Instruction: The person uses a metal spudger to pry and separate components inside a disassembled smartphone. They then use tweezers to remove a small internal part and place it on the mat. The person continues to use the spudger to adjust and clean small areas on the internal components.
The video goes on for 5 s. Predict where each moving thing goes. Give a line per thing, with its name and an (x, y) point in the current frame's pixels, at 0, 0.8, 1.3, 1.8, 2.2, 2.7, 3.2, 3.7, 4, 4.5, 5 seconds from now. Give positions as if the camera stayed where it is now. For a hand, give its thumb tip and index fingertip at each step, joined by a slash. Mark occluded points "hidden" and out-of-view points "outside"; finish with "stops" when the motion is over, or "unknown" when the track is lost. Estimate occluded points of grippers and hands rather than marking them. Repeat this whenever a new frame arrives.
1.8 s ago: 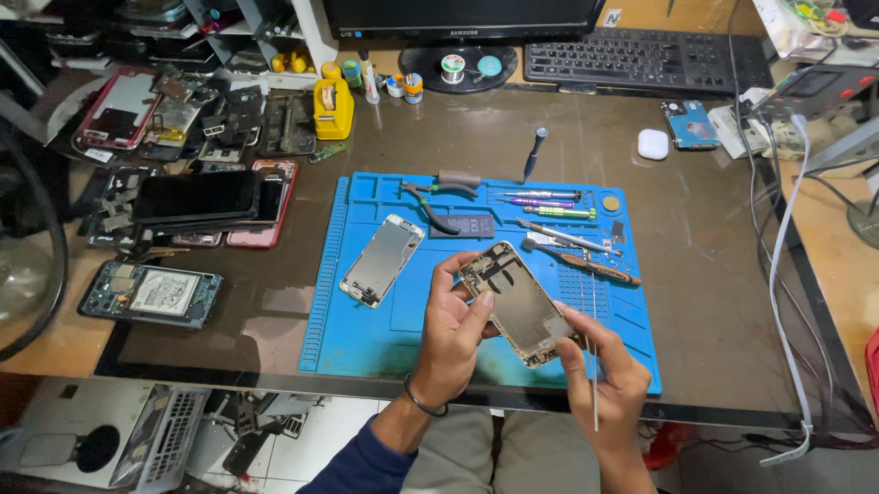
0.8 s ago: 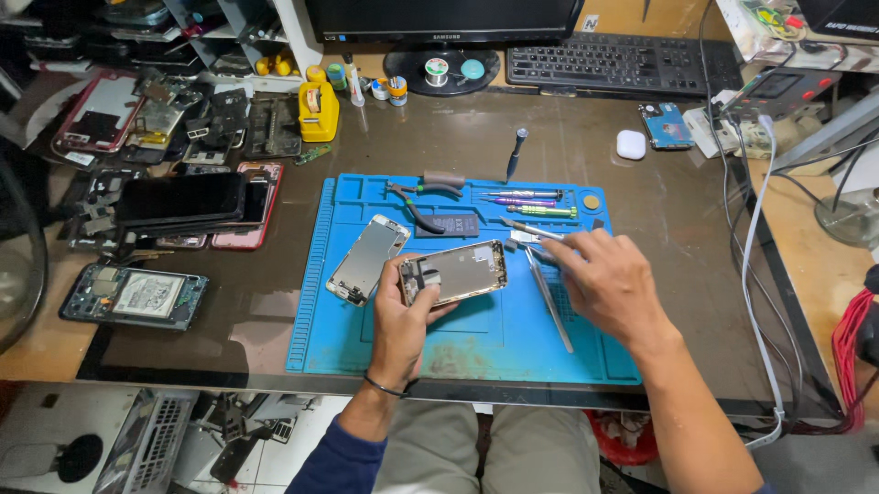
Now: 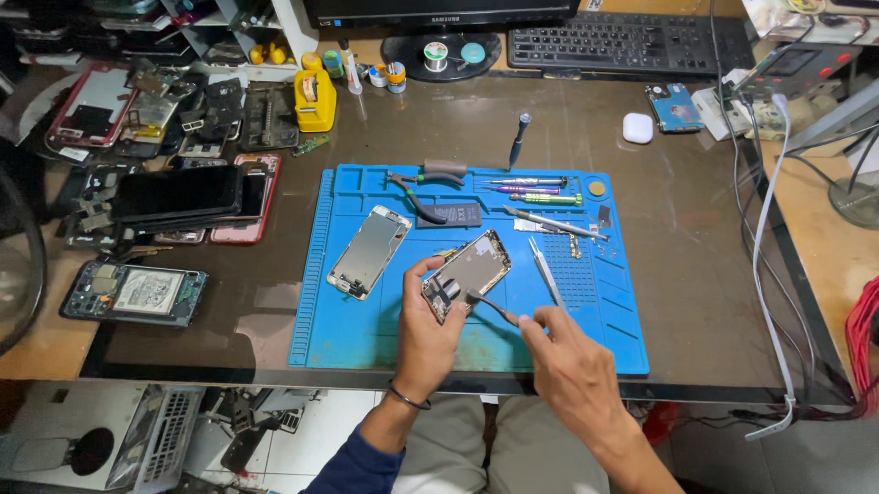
opened phone rear housing: (466, 276) (467, 276) (467, 277) (468, 280) (472, 279) (472, 279) (476, 281) (478, 282) (476, 283) (469, 278) (422, 251)
brown-handled toothbrush: (514, 320) (520, 312) (528, 302) (550, 273) (547, 272) (524, 300) (542, 305) (548, 302) (541, 307) (532, 316) (530, 338)
left hand: (461, 301)/(443, 264) (462, 304)/(449, 266) (466, 305)/(450, 270) (466, 307)/(450, 270) (466, 308)/(453, 270) (471, 309)/(451, 269) (468, 308)/(458, 272) (469, 310)/(461, 272) (462, 314)/(461, 273) (458, 318)/(450, 267) (420, 295)/(385, 250)
right hand: (538, 327)/(529, 326) (548, 333)/(535, 326) (556, 325)/(548, 323) (571, 284)/(562, 294) (567, 280)/(552, 287) (531, 324)/(513, 306) (551, 328)/(547, 322) (563, 324)/(563, 323) (559, 330)/(551, 317) (565, 343)/(556, 327) (563, 349)/(550, 334)

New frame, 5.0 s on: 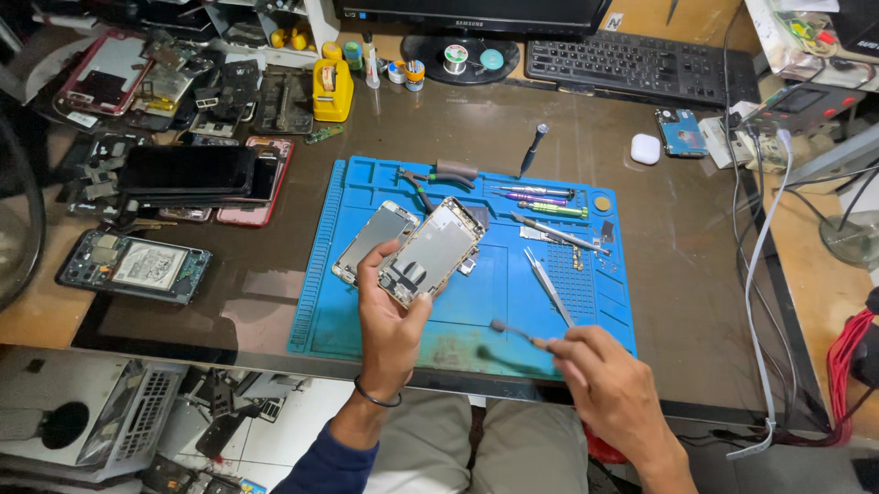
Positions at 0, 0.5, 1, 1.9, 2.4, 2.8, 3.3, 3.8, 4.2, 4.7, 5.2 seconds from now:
opened phone rear housing: (433, 251) (427, 256) (419, 257) (421, 258) (428, 261) (436, 258) (439, 264) (447, 275) (459, 281) (495, 288) (522, 283)
brown-handled toothbrush: (543, 344) (544, 317) (499, 322) (553, 310) (556, 308) (552, 306) (563, 301) (559, 305) (575, 325) (571, 263) (594, 271)
left hand: (426, 294)/(396, 246) (421, 294)/(394, 249) (415, 291)/(382, 251) (416, 296)/(384, 257) (420, 294)/(393, 257) (427, 288)/(402, 244) (420, 289)/(403, 248) (424, 290)/(408, 250) (435, 296)/(428, 252) (467, 297)/(459, 251) (476, 286)/(493, 286)
right hand: (561, 359)/(549, 343) (573, 325)/(556, 323) (516, 328)/(507, 324) (578, 321)/(570, 327) (578, 318)/(576, 327) (572, 314)/(573, 324) (577, 319)/(568, 308) (570, 317)/(572, 318) (590, 341)/(592, 339) (555, 282)/(556, 271) (563, 282)/(567, 272)

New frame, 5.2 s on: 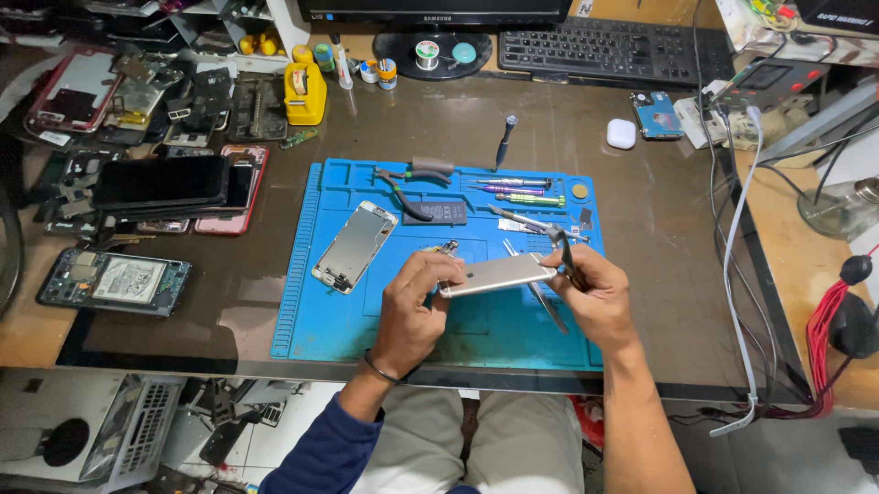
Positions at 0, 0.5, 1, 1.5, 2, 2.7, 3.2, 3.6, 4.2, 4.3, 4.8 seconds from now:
opened phone rear housing: (497, 276) (528, 217) (514, 233) (573, 208) (499, 221) (499, 224) (485, 223) stops
brown-handled toothbrush: (569, 259) (592, 201) (563, 214) (644, 202) (559, 204) (551, 209) (570, 212) (523, 224) stops
small phone logic board: (442, 250) (442, 250) (442, 250) (442, 250) (440, 248) (438, 247) (441, 249) (433, 243) (415, 242) (411, 240) (380, 219)
left hand: (452, 281)/(466, 280) (420, 219)/(430, 199) (403, 234)/(417, 230) (371, 260)/(352, 231) (470, 259)/(479, 197) (425, 259)/(432, 241) (429, 244)/(435, 238) (431, 245)/(439, 235) (421, 242)/(433, 240) (418, 243)/(429, 237) (424, 243)/(405, 214)
right hand: (539, 272)/(543, 262) (569, 213)/(575, 214) (559, 225)/(563, 211) (631, 208)/(638, 188) (543, 214)/(545, 193) (544, 219)/(545, 200) (553, 224)/(564, 213) (531, 236)/(529, 219) (446, 276)/(444, 259) (444, 277)/(440, 263) (453, 270)/(450, 252)

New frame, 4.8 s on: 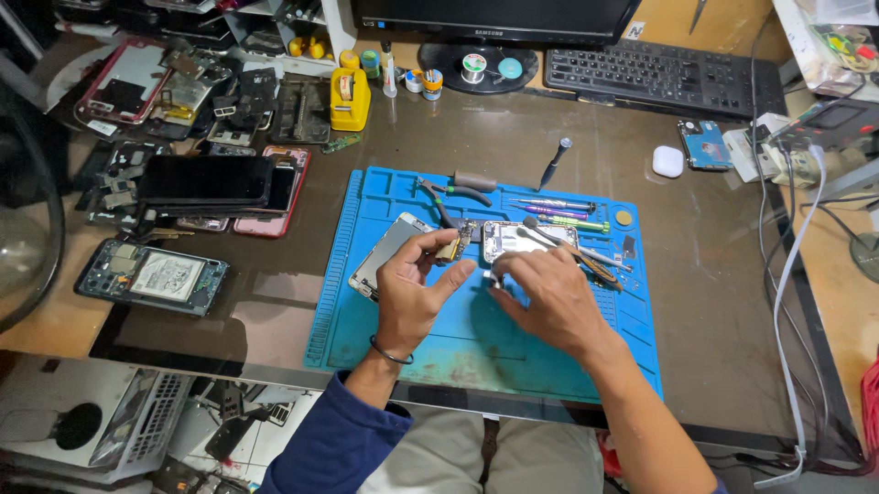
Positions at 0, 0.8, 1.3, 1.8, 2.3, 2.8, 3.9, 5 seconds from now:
small phone logic board: (455, 244) (508, 270) (527, 312) (512, 314) (509, 319) (510, 317) (503, 315) (500, 313)
silver blade-tipped spudger: (593, 255) (593, 255) (593, 255) (593, 255) (592, 250) (627, 244) (570, 322) (571, 353)
left hand: (476, 263)/(457, 232) (516, 280)/(502, 265) (528, 324)/(525, 312) (512, 332)/(514, 315) (506, 330)/(506, 319) (506, 335)/(505, 317) (494, 308)/(493, 318) (490, 306)/(491, 317)
right hand: (495, 290)/(495, 273) (546, 264)/(540, 234) (573, 308)/(575, 288) (577, 320)/(574, 311) (595, 256)/(594, 243) (649, 250)/(630, 240) (560, 310)/(541, 287) (551, 345)/(534, 317)

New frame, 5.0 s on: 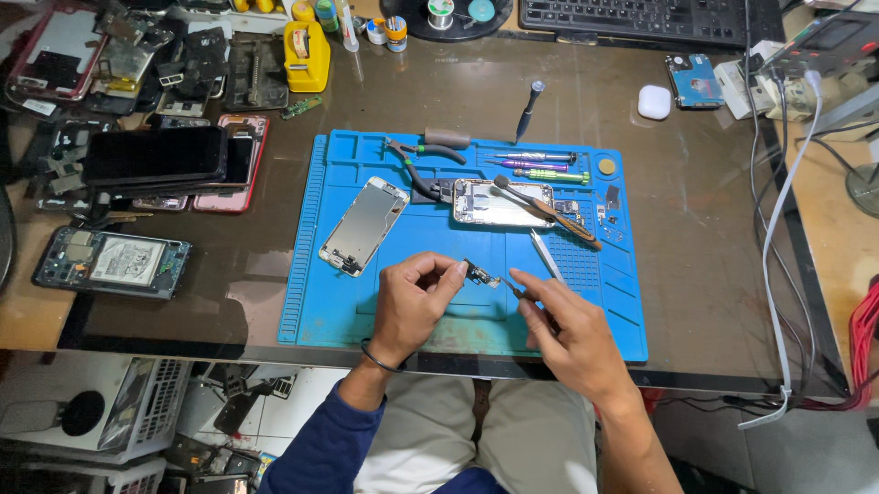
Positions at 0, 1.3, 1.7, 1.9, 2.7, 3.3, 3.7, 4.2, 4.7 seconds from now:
silver tweezers: (554, 270) (554, 270) (554, 270) (554, 270) (554, 270) (557, 274) (595, 290) (553, 155) (547, 161)
small phone logic board: (475, 274) (472, 277) (468, 275) (469, 276) (472, 278) (478, 269) (489, 274) (494, 270) (520, 273)
silver blade-tipped spudger: (541, 310) hidden hidden hidden (599, 273) (580, 290) (630, 314) (610, 172) (589, 265)
left hand: (463, 268)/(465, 279) (463, 272)/(465, 279) (458, 270)/(460, 278) (459, 272)/(461, 280) (461, 274)/(464, 283) (466, 263)/(471, 270) (481, 272)/(483, 277) (490, 275)/(493, 264) (516, 288)/(515, 281)
right hand: (528, 303)/(508, 276) (492, 200)/(475, 187) (473, 217)/(463, 209) (480, 227)/(469, 218) (589, 277)/(569, 255) (567, 294)/(576, 288) (609, 314)/(607, 294) (570, 168)/(577, 161) (574, 271)/(558, 254)

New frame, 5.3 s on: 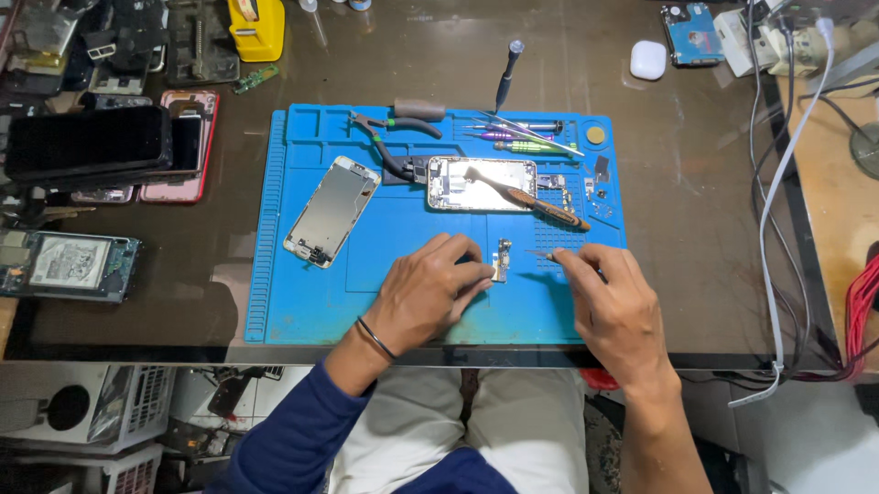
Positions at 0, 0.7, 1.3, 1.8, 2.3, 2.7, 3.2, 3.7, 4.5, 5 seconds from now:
silver blade-tipped spudger: (584, 266) (565, 279) (561, 279) (562, 280) (560, 277) (561, 279) (560, 278) (561, 279) (625, 289) (600, 277)
left hand: (487, 283)/(480, 279) (492, 279)/(497, 255) (492, 280)/(497, 251) (492, 279)/(496, 242) (492, 281)/(497, 242) (491, 280)/(497, 241) (492, 281)/(497, 242) (492, 281)/(497, 242) (489, 285)/(485, 279) (488, 285)/(490, 280)
right hand: (582, 269)/(557, 254) (564, 280)/(533, 274) (566, 282)/(535, 274) (571, 284)/(534, 271) (567, 278)/(531, 268) (564, 280)/(532, 272) (565, 279)/(532, 271) (562, 278)/(531, 271) (595, 273)/(578, 252) (566, 276)/(575, 267)

